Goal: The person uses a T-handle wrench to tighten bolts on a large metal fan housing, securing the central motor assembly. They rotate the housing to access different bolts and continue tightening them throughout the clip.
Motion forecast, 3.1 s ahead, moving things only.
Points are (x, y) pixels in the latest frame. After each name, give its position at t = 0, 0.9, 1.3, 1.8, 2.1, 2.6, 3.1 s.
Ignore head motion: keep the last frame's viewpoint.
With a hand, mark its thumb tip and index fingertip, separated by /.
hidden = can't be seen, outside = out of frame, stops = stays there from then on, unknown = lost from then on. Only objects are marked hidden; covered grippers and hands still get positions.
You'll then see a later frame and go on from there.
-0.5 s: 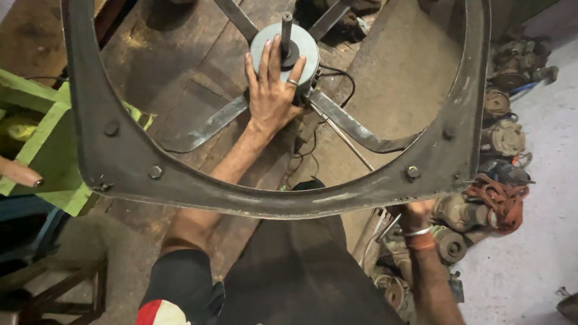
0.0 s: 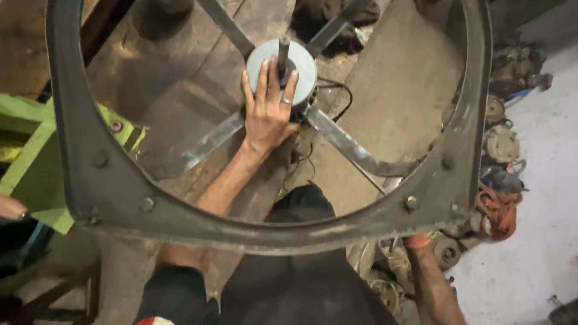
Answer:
large metal fan housing with motor: (281, 74) (288, 77) (294, 77) (299, 79) (300, 82) (309, 82) (308, 81)
steel T-handle wrench: (368, 179) (395, 181) (434, 110) (408, 46) (359, 55) (334, 53) (354, 53)
left hand: (305, 117)/(294, 71) (293, 59)/(283, 38) (324, 59)/(283, 49) (298, 60)/(283, 54) (300, 56)/(287, 56) (312, 60)/(289, 51) (308, 64)/(293, 55)
right hand: (393, 201)/(399, 199) (407, 211)/(412, 213) (440, 139)/(442, 139) (388, 70)/(406, 75) (349, 76)/(359, 72) (355, 55)/(343, 43) (372, 105)/(367, 83)

